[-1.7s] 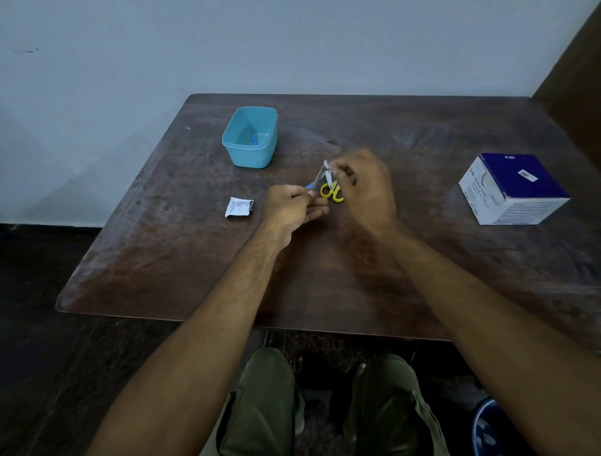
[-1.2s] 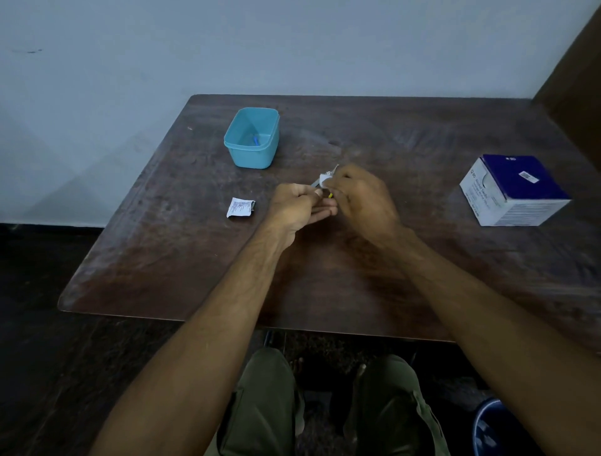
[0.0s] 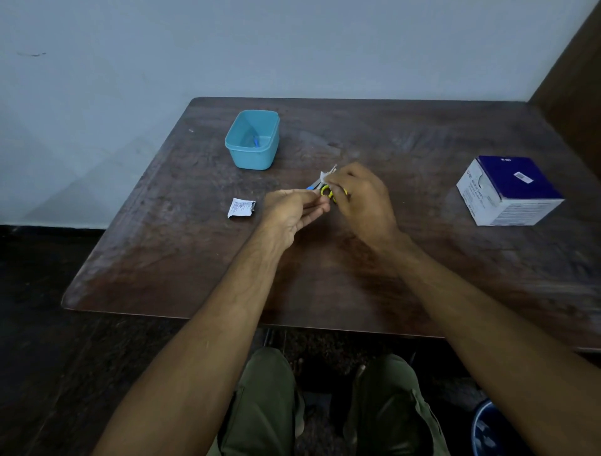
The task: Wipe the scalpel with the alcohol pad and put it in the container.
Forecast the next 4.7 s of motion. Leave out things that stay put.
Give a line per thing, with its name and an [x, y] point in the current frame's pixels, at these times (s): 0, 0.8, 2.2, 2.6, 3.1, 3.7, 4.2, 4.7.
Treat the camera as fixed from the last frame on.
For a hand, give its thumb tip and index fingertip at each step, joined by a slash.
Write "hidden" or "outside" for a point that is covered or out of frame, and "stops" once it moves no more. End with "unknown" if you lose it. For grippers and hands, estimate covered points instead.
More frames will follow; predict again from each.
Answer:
white alcohol pad: [324, 177] [329, 178] [324, 184] [321, 185] [326, 178] [331, 174] [317, 187] [317, 189]
right hand: [333, 182]/[325, 177] [337, 189]/[333, 188] [335, 192]/[324, 189] [332, 192]/[320, 189] [326, 179]/[324, 178] [333, 175]/[327, 173] [325, 193]/[319, 190] [327, 194]/[316, 189]

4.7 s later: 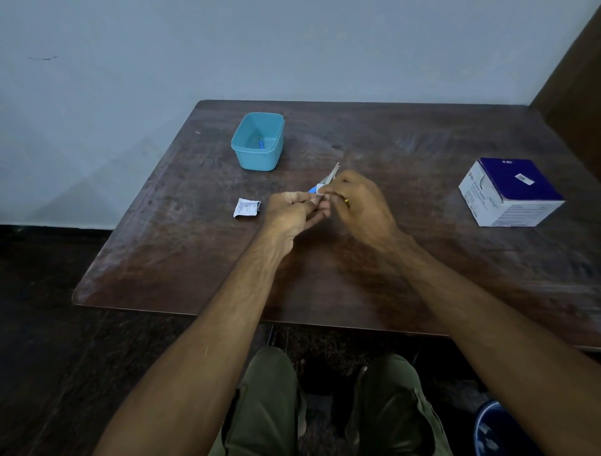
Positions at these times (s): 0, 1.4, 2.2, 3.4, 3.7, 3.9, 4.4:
slim steel instrument: [328, 181] [323, 188] [323, 182] [316, 198] [316, 196] [315, 199] [309, 190]
white alcohol pad: [321, 189] [328, 193] [329, 179] [318, 193] [324, 191] stops
left hand: [317, 201]/[322, 200] [310, 203]/[317, 202] [313, 204]/[318, 205] [311, 198]/[312, 196] [306, 196]/[310, 193] [303, 198]/[310, 197] [294, 183]/[298, 184]
right hand: [332, 194]/[320, 189] [337, 200]/[331, 193] [330, 182]/[326, 179] [329, 201]/[320, 194] [334, 195]/[325, 191] [337, 192]/[329, 187] [330, 191]/[321, 191]

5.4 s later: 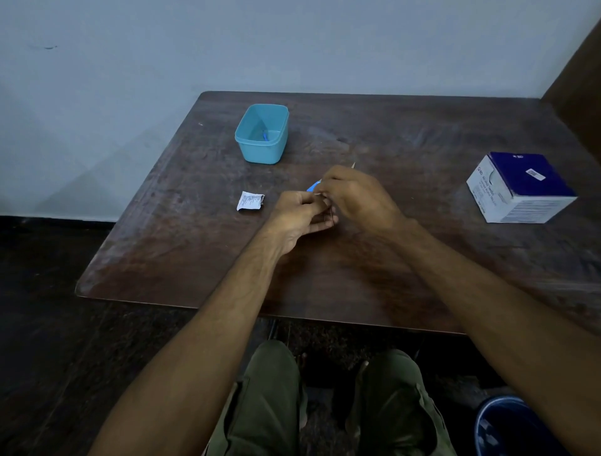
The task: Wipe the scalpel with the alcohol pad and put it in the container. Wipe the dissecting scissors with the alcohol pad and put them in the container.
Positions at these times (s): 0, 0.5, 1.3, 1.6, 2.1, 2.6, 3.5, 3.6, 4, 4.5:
slim steel instrument: [330, 204] [329, 204] [328, 194] [313, 188] [316, 182] [268, 111] hidden hidden hidden [256, 137]
white alcohol pad: [321, 185] [322, 184] [325, 182] [331, 174] [324, 176] [336, 164] [312, 143] [312, 142] [315, 139] [338, 149]
left hand: [330, 200]/[334, 206] [329, 205]/[334, 207] [328, 196]/[330, 204] [319, 188]/[313, 186] [317, 176]/[322, 181] [271, 117]/[263, 126] [258, 133]/[250, 116] [257, 128]/[250, 118] [260, 131]/[247, 116] [309, 146]/[304, 153]
right hand: [332, 202]/[318, 193] [335, 188]/[321, 189] [326, 177]/[325, 177] [334, 174]/[334, 171] [325, 179]/[325, 175] [337, 165]/[338, 162] [311, 142]/[312, 141] [312, 142]/[312, 141] [314, 138]/[315, 139] [338, 149]/[340, 148]

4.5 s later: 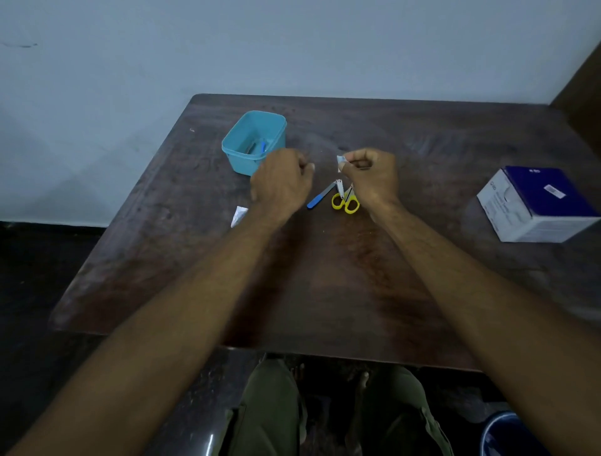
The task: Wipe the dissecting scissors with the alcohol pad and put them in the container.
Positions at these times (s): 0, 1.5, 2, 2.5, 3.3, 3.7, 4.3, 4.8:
white alcohol pad: [341, 162] [323, 212] [323, 211] [332, 197] [331, 198] [333, 198] [341, 189] [339, 192]
blue-handled scalpel: [321, 195] [327, 208] [327, 211] [328, 206] [328, 211] [328, 212] [332, 205] [331, 206]
left hand: [310, 159]/[304, 166] [323, 224]/[329, 219] [325, 222]/[331, 222] [323, 221]/[327, 218] [319, 221]/[327, 218] [318, 222]/[327, 219] [329, 214]/[330, 217] [324, 217]/[328, 218]
right hand: [341, 162]/[343, 160] [334, 216]/[322, 212] [334, 215]/[324, 210] [344, 199]/[333, 193] [345, 214]/[343, 204] [344, 208]/[343, 204] [347, 195]/[338, 187] [348, 193]/[340, 189]

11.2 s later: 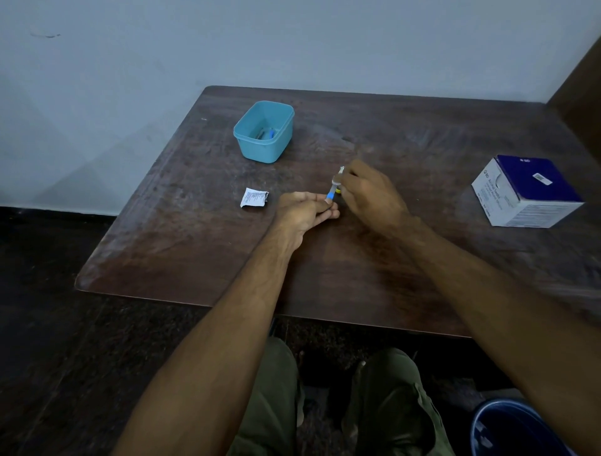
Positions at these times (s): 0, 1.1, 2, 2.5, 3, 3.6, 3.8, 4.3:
white alcohol pad: [335, 181] [336, 181] [332, 188] [322, 201] [324, 198] [321, 202] [327, 189] hidden
right hand: [349, 187]/[340, 181] [348, 188]/[340, 183] [340, 190]/[333, 185] [334, 202]/[327, 198] [334, 199]/[325, 194] [332, 204]/[324, 199] [338, 193]/[330, 185] [340, 199]/[337, 192]

